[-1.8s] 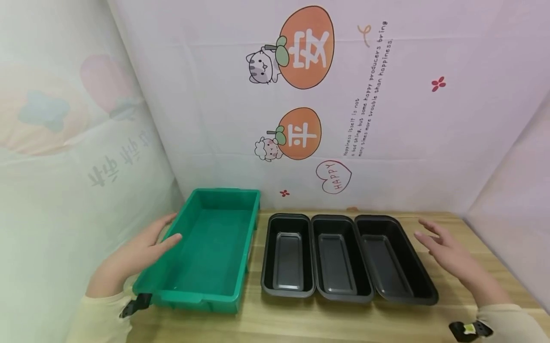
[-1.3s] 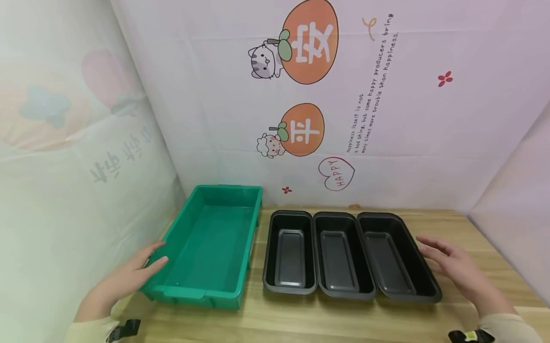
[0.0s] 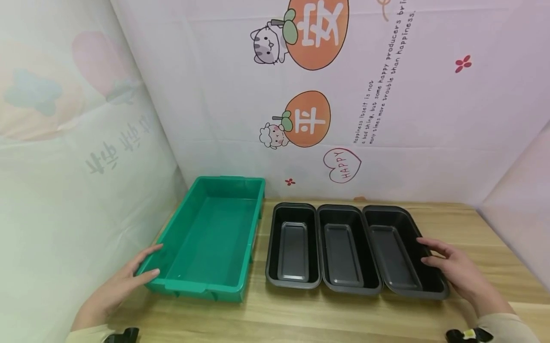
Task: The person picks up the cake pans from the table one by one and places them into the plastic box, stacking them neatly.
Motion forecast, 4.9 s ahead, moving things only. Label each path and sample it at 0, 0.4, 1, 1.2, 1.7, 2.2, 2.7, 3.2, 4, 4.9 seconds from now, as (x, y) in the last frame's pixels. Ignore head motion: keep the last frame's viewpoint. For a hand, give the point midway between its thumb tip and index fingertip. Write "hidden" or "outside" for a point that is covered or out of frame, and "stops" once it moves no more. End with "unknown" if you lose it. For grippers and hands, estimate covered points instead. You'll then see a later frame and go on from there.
black loaf cake pan: (404, 251) (405, 250) (407, 245) (406, 242) (400, 235) (394, 233) (384, 229) (368, 227) (350, 229) (331, 230)
right hand: (422, 247) (421, 247) (425, 241) (426, 239) (421, 232) (416, 230) (405, 226) (389, 224) (370, 224) (352, 224)

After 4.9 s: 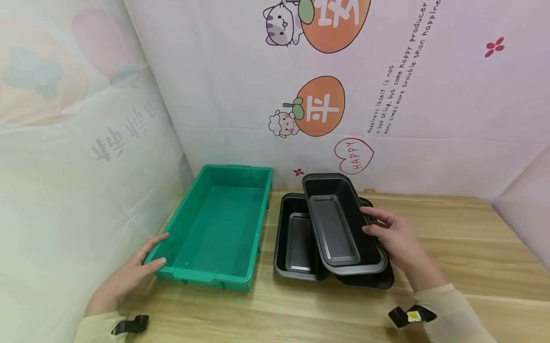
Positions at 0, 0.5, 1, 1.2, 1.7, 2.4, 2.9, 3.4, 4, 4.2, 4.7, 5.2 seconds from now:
black loaf cake pan: (343, 224) (330, 225) (312, 225) (303, 221) (288, 223) (265, 220) (247, 218) (231, 213) (219, 211) stops
right hand: (365, 218) (353, 219) (337, 219) (329, 217) (314, 220) (294, 219) (276, 217) (260, 212) (246, 210) (242, 208) (239, 203) (239, 204)

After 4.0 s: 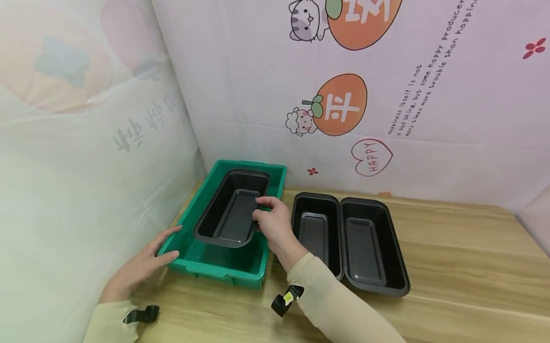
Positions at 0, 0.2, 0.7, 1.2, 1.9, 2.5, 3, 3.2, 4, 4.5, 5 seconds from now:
black loaf cake pan: (234, 208) (232, 208) (229, 206) (229, 209) (225, 219) stops
right hand: (260, 208) (257, 205) (254, 200) (253, 202) (249, 210) (248, 209) (244, 213) (251, 211) (300, 221) (325, 219) (357, 222)

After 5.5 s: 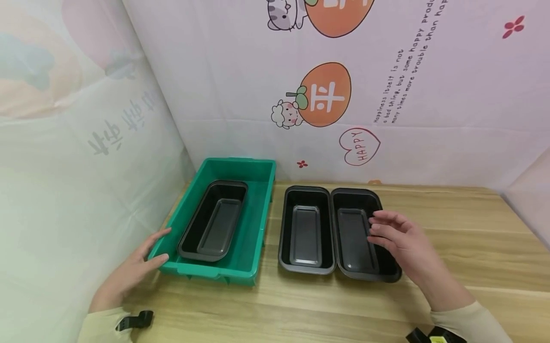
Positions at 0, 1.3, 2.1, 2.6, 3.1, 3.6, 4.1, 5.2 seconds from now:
black loaf cake pan: (364, 234) (364, 234) (364, 234) (364, 234) (364, 231) (363, 227) (363, 223) (354, 217)
right hand: (377, 221) (391, 238) (389, 241) (389, 239) (389, 236) (389, 231) (390, 228) (384, 224)

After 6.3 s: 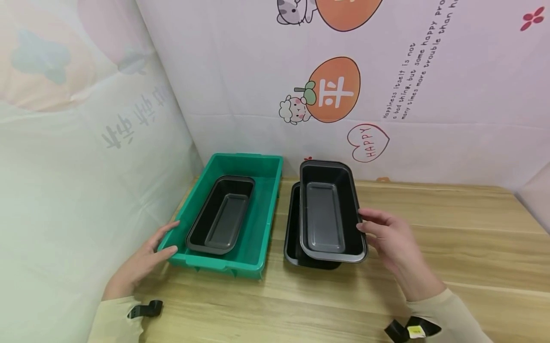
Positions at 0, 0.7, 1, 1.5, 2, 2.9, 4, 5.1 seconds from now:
black loaf cake pan: (332, 211) (305, 207) (293, 201) (264, 194) (236, 198) (219, 206) (220, 214) (220, 213)
right hand: (362, 218) (335, 214) (326, 209) (297, 202) (265, 207) (243, 209) (239, 213) (298, 204)

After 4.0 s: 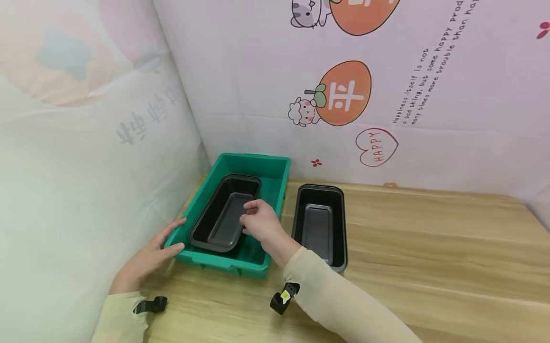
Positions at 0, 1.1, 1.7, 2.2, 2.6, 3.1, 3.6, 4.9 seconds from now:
right hand: (247, 213) (306, 206) (353, 211) (359, 219) (358, 222) (351, 227) stops

